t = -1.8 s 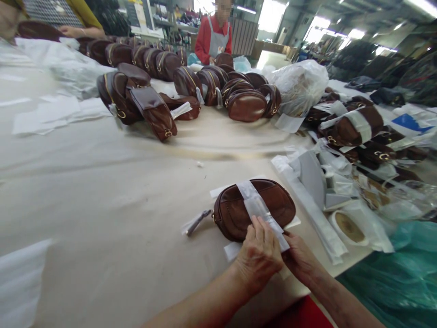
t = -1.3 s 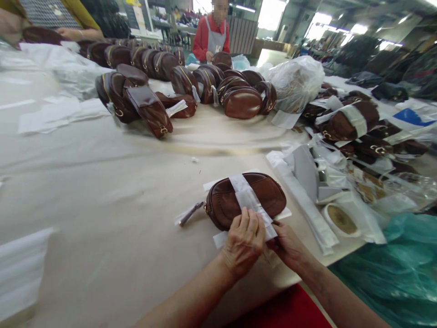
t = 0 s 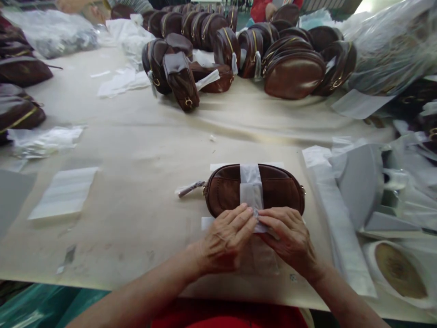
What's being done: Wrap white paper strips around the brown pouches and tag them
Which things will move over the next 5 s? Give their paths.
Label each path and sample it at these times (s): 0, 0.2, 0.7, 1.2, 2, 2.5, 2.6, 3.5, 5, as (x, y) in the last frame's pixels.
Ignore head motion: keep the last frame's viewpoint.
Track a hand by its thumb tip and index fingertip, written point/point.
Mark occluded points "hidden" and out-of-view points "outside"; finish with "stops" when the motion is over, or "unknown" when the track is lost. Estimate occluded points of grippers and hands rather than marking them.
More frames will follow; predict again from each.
white paper strip: (251, 191) (252, 191) (252, 190) (253, 191) (253, 198) (254, 204) (254, 203) (254, 203) (251, 190)
left hand: (250, 238)/(259, 220) (250, 234)/(258, 220) (252, 232)/(255, 228) (255, 235)/(256, 226) (255, 231)/(262, 224) (255, 232)/(261, 225) (255, 232)/(261, 225) (256, 231)/(261, 223) (252, 233)/(256, 229)
right hand: (261, 228)/(258, 220) (262, 228)/(257, 220) (268, 227)/(261, 223) (261, 228)/(259, 225) (276, 252)/(268, 241) (278, 251)/(267, 240) (281, 254)/(267, 246) (272, 286)/(252, 282) (257, 198)/(254, 205)

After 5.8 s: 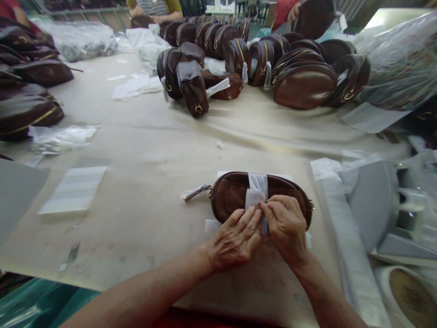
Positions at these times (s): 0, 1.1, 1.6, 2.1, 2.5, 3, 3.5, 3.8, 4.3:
brown leather oval pouch: (262, 201) (255, 203) (255, 203) (257, 204) (254, 203) (256, 202) (258, 203) (258, 205) (254, 207)

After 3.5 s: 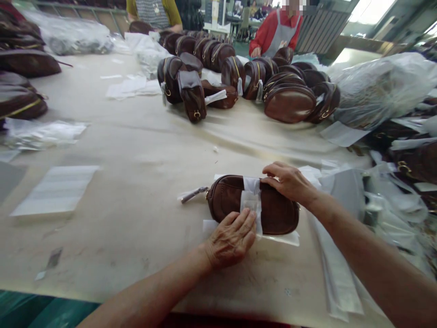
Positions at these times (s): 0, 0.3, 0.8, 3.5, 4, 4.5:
white paper strip: (251, 200) (251, 200) (249, 204) (260, 205) stops
right hand: (262, 181)/(261, 181) (262, 226)/(245, 220) (271, 203)/(261, 195) outside outside outside

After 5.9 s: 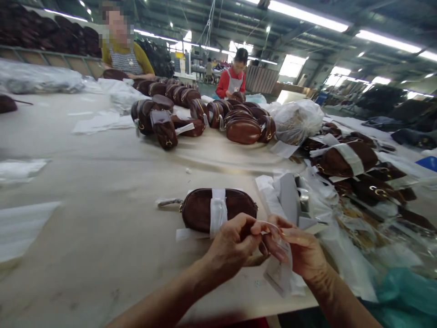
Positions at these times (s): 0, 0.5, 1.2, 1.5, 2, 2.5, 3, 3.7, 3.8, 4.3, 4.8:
brown leather oval pouch: (218, 210) (218, 210) (218, 210) (218, 210) (218, 210) (218, 210) (218, 210) (218, 210) (218, 207) (226, 214) (218, 214)
hang tag with string loop: (280, 260) (257, 258) (247, 254) (240, 255) (243, 273) (245, 295) (234, 268) (205, 234) (205, 229) (190, 198) (174, 197)
left hand: (264, 234)/(263, 232) (254, 230)/(247, 236) (253, 234)/(243, 240) (248, 235)/(241, 241) (248, 239)/(242, 243) (253, 249)/(244, 253) (235, 259)/(234, 268) (181, 217)/(185, 217) (177, 214)/(181, 209) (179, 209)/(185, 205) (180, 209)/(185, 204)
right hand: (282, 234)/(276, 236) (278, 287)/(254, 247) (245, 262)/(245, 238) (248, 256)/(247, 239) (243, 265)/(242, 248) (242, 287)/(234, 251) (234, 280)/(228, 247) (200, 228)/(201, 232) (197, 216)/(201, 221) (172, 190)/(185, 197) (160, 195)/(177, 203)

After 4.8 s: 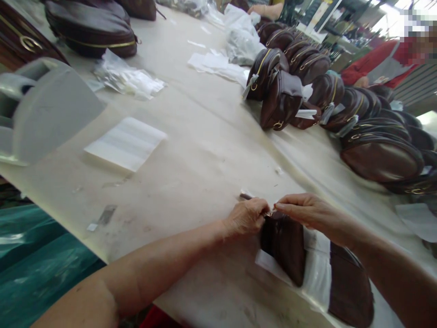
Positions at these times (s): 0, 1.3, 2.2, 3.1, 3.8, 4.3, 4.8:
hang tag with string loop: (285, 216) (275, 213) (269, 215) (264, 213) (264, 214) (266, 214) (263, 212)
left hand: (261, 216)/(269, 214) (261, 224)/(265, 220) (249, 203)/(249, 209) (252, 210)/(259, 211) (257, 221)/(257, 218) (254, 216)/(257, 218) (252, 208)/(256, 213)
right hand: (274, 204)/(277, 219) (267, 206)/(268, 218) (265, 210)/(263, 217) (266, 208)/(265, 218) (271, 217)/(260, 219) (269, 214)/(261, 215) (263, 211)/(261, 216)

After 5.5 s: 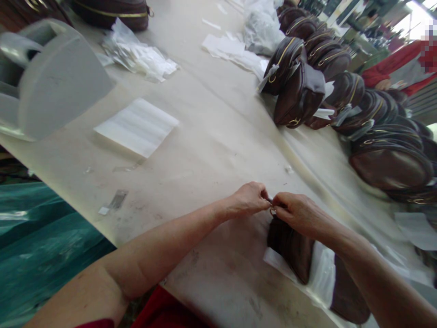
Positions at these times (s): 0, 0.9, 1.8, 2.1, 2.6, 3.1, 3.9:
hang tag with string loop: (274, 209) (277, 208) (284, 209) (288, 208) (293, 202) (288, 198) (289, 197)
left hand: (269, 206)/(270, 204) (277, 208)/(273, 205) (273, 193)/(282, 187) (275, 195)/(285, 187) (288, 213)/(292, 194) (278, 201)/(293, 183) (292, 201)/(289, 186)
right hand: (276, 207)/(274, 213) (279, 209)/(280, 216) (298, 214)/(288, 217) (292, 211)/(293, 219) (288, 205)/(281, 209) (280, 200)/(283, 207) (283, 200)/(281, 207)

